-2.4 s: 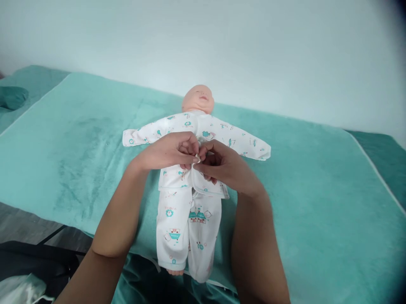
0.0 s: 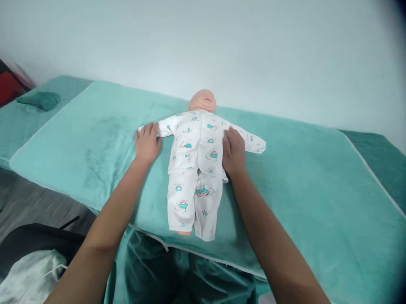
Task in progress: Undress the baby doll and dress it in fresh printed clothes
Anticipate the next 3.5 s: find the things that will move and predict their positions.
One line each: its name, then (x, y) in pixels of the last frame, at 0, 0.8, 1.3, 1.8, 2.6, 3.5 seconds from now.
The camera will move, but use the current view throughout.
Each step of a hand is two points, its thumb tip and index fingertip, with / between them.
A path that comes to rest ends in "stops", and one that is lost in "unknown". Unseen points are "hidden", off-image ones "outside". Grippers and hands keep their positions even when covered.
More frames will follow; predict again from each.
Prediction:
left hand: (159, 137)/(157, 124) (132, 137)/(136, 126) (145, 134)/(146, 127) (145, 134)/(144, 127) (180, 230)/(177, 212) (163, 236)/(166, 224)
right hand: (224, 139)/(223, 130) (264, 147)/(262, 145) (242, 144)/(247, 135) (240, 149)/(250, 138) (192, 238)/(192, 228) (212, 240)/(209, 235)

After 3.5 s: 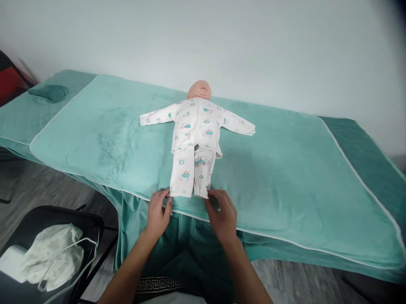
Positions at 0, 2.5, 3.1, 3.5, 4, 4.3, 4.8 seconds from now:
white baby shirt with teal prints: (197, 122) (204, 114) stops
cream baby garment with green prints: (54, 255) (54, 255) (54, 255) (50, 261) (42, 237) (119, 189) (204, 160)
left hand: (169, 200)/(171, 191) (192, 123)/(186, 115) (154, 177)/(157, 171) (75, 236)/(59, 235) (49, 236)/(24, 237) (118, 200)/(94, 188) (164, 190)/(172, 175)
right hand: (209, 197)/(207, 192) (222, 127)/(215, 124) (216, 168)/(217, 157) (216, 191)/(218, 175) (218, 192)/(221, 176) (188, 217)/(202, 199) (209, 180)/(223, 151)

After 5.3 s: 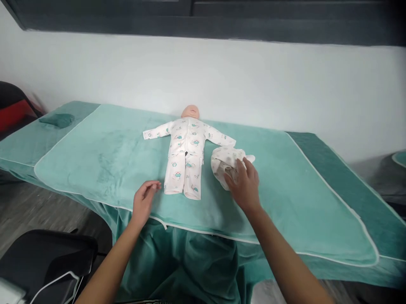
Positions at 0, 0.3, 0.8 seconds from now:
cream baby garment with green prints: (228, 165) (240, 170) (240, 170)
left hand: (156, 183)/(159, 182) (175, 135)/(178, 134) (186, 120)/(191, 120)
right hand: (224, 174)/(231, 161) (198, 132)/(199, 126) (195, 122)/(192, 120)

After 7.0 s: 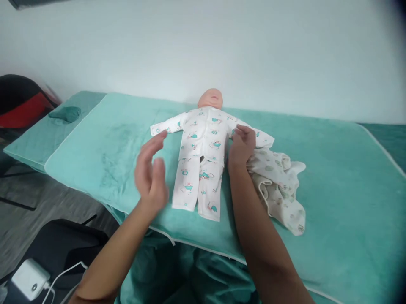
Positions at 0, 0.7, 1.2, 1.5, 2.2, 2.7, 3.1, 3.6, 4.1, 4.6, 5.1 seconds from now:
right hand: (234, 134)/(236, 127) (218, 111)/(214, 107) (219, 112)/(215, 109) (219, 111)/(215, 109) (219, 111)/(216, 108) (217, 113)/(212, 109) (217, 114)/(210, 111) (214, 112)/(212, 115) (210, 112)/(208, 116) stops

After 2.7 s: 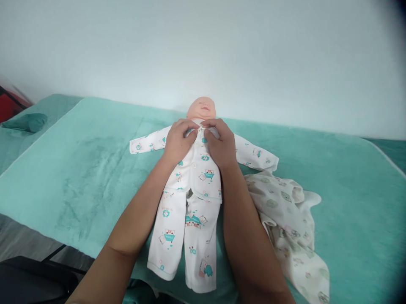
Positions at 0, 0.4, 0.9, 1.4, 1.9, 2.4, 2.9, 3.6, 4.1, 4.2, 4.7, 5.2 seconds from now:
left hand: (195, 131)/(200, 130) (192, 133)/(198, 135) (189, 141)/(195, 141) (195, 148)/(196, 147) (195, 148)/(194, 148) (198, 150)/(196, 150) (199, 150)/(195, 150) (195, 156)/(195, 158) (194, 169)/(194, 167) (193, 168)/(194, 168) (193, 165)/(194, 165) (196, 159)/(189, 155)
right hand: (208, 132)/(202, 127) (208, 134)/(199, 129) (204, 131)/(202, 135) (199, 132)/(197, 136) (198, 132)/(196, 136) (200, 133)/(197, 135) (200, 134)/(197, 136) (199, 137)/(195, 141) (202, 165)/(195, 160) (200, 168)/(196, 160) (197, 166)/(200, 164) (214, 168)/(216, 164)

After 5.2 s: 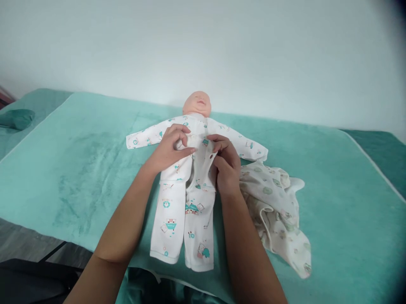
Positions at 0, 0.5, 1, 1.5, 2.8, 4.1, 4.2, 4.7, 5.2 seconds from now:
baby doll in printed romper: (190, 171) (190, 171) (190, 171) (190, 171) (190, 169) (202, 165) (198, 166) (193, 168) (191, 166)
white baby shirt with teal prints: (193, 148) (196, 148) (196, 150) (192, 149) (189, 145) (174, 152) (171, 152) (173, 153) (196, 150)
left hand: (194, 151)/(186, 148) (173, 135)/(171, 137) (136, 144)/(139, 136) (142, 138)/(151, 131) (158, 132)/(162, 125) (150, 138)/(144, 117) (151, 137)/(150, 116) (148, 138)/(148, 124) (151, 135)/(152, 122)
right hand: (211, 158)/(213, 154) (234, 149)/(232, 152) (259, 155)/(259, 153) (258, 151)/(257, 145) (166, 133)/(165, 124) (189, 120)/(185, 114) (181, 125)/(177, 121) (199, 120)/(191, 119) (231, 138)/(226, 127)

